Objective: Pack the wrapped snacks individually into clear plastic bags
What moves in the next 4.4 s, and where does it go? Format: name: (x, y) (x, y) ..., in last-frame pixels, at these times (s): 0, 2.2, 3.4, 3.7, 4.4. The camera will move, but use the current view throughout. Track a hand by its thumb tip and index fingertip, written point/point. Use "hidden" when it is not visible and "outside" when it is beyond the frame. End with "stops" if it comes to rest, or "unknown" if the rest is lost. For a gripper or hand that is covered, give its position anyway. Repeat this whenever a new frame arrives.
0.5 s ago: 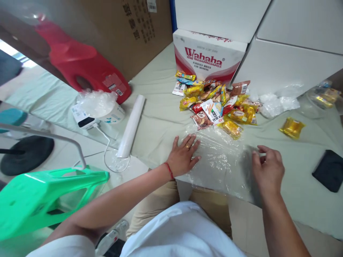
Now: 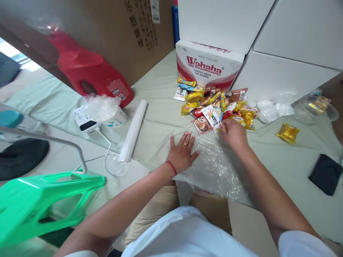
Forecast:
white snack packet with orange stripe: (213, 117) (212, 159) stops
white snack packet with black lettering: (181, 94) hidden (207, 157) (208, 157) (214, 158)
left hand: (198, 152)/(196, 138) (192, 153)/(194, 140) (192, 151)/(195, 139) (190, 150)/(194, 139) (189, 177)/(193, 177)

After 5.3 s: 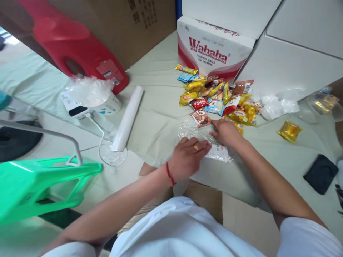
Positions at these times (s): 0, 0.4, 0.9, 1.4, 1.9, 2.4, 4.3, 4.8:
clear plastic film sheet: (206, 143) (204, 144) (198, 147) (211, 150) (213, 149) (214, 148) hidden hidden
white snack packet with orange stripe: (217, 152) (212, 149) (207, 150) (211, 150) (212, 150) (215, 148) hidden hidden
white snack packet with black lettering: (217, 151) (211, 149) (206, 150) (211, 150) (212, 150) (215, 149) hidden hidden
left hand: (196, 151)/(207, 145) (196, 153)/(207, 146) (176, 133)/(178, 131) (202, 146)/(203, 154) (206, 148)/(197, 141) (216, 169)/(220, 170) (179, 153)/(182, 153) (176, 154)/(180, 156)
right hand: (212, 131)/(212, 127) (215, 141)/(212, 142) (208, 167)/(200, 159) (208, 167)/(201, 160) (228, 154)/(234, 148) (227, 159)/(218, 151) (286, 125)/(295, 125) (282, 108)/(289, 111)

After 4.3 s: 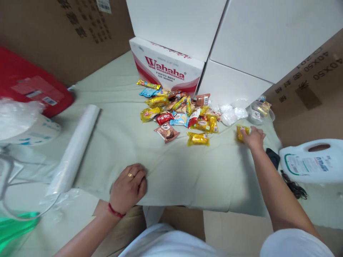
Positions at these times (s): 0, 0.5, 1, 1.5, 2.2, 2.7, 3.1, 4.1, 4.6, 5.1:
clear plastic film sheet: hidden (235, 116) (250, 118) (190, 169) (204, 170) (225, 183) (204, 195) (176, 184) (177, 177) (177, 176)
folded wad of clear plastic: hidden hidden hidden (176, 161) (172, 174) (220, 116) (226, 117) stops
left hand: (143, 176)/(148, 175) (140, 178)/(145, 180) (145, 178)/(148, 179) (176, 173)/(174, 169) (170, 180)/(165, 173) (224, 114)/(218, 117) (203, 193)/(196, 195) (159, 180)/(155, 179) (182, 199)/(183, 195) (179, 190)/(177, 194)
right hand: (241, 129)/(248, 127) (234, 116)/(240, 118) (251, 121)/(254, 125) (199, 178)/(203, 177) (215, 178)/(220, 179) (238, 190)/(242, 191) (216, 182)/(219, 182) (195, 188)/(197, 188) (193, 182)/(195, 182) (188, 191)/(189, 187)

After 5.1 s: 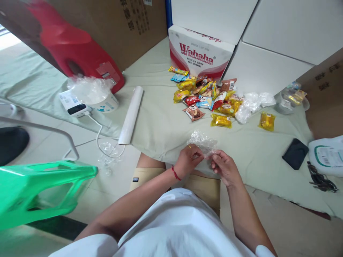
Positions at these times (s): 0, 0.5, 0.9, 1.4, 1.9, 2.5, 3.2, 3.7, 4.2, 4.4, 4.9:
clear plastic film sheet: (203, 144) (204, 149) (198, 142) (198, 146) (190, 145) (199, 141) (193, 147) (198, 145) (207, 148) (208, 146) (189, 151)
left hand: (203, 156)/(202, 158) (194, 141)/(191, 143) (172, 136)/(167, 137) (172, 134)/(175, 134) (202, 125)/(202, 121) (176, 126)/(175, 129) (173, 128)/(173, 130) (174, 139)/(174, 131) (180, 136)/(180, 138) (195, 142)/(188, 145) (164, 131)/(166, 135)
right hand: (213, 153)/(212, 155) (216, 156)/(215, 157) (222, 160)/(222, 164) (209, 137)/(210, 131) (207, 141)/(201, 143) (225, 147)/(218, 147) (202, 167)/(197, 168) (195, 151)/(190, 140) (199, 145)/(197, 145) (198, 142)/(198, 142) (199, 137)/(201, 140)

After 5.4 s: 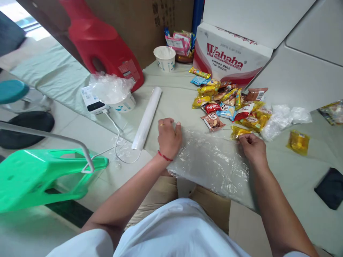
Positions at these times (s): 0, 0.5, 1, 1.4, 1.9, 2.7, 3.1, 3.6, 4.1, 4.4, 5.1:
clear plastic film sheet: (210, 161) (218, 159) (211, 160) stops
light blue snack packet: (199, 81) (199, 81) (199, 81) (199, 81) (199, 81) (199, 81) (199, 81) (199, 81) (194, 79) (193, 85) (219, 107)
left hand: (178, 125)/(176, 124) (203, 156)/(208, 147) (202, 147)/(206, 136) (196, 145)/(199, 131) stops

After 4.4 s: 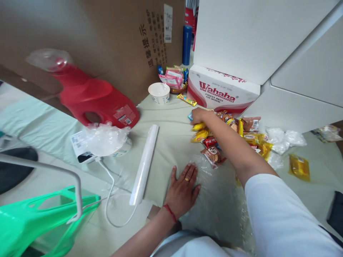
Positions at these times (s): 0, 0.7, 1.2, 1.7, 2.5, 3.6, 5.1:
light blue snack packet: (191, 116) (222, 154) (215, 187) (215, 185) (215, 197) (217, 199) (217, 199)
left hand: (200, 185)/(199, 169) (200, 186)/(200, 169) (201, 186)/(200, 169) (200, 185)/(201, 168) (200, 185)/(200, 168) (183, 193)/(191, 183) (185, 193)/(190, 184)
right hand: (194, 124)/(195, 117) (225, 166)/(211, 144) (224, 197)/(218, 176) (221, 196)/(213, 175) (221, 211)/(212, 187) (220, 127)/(213, 124) (236, 167)/(224, 159)

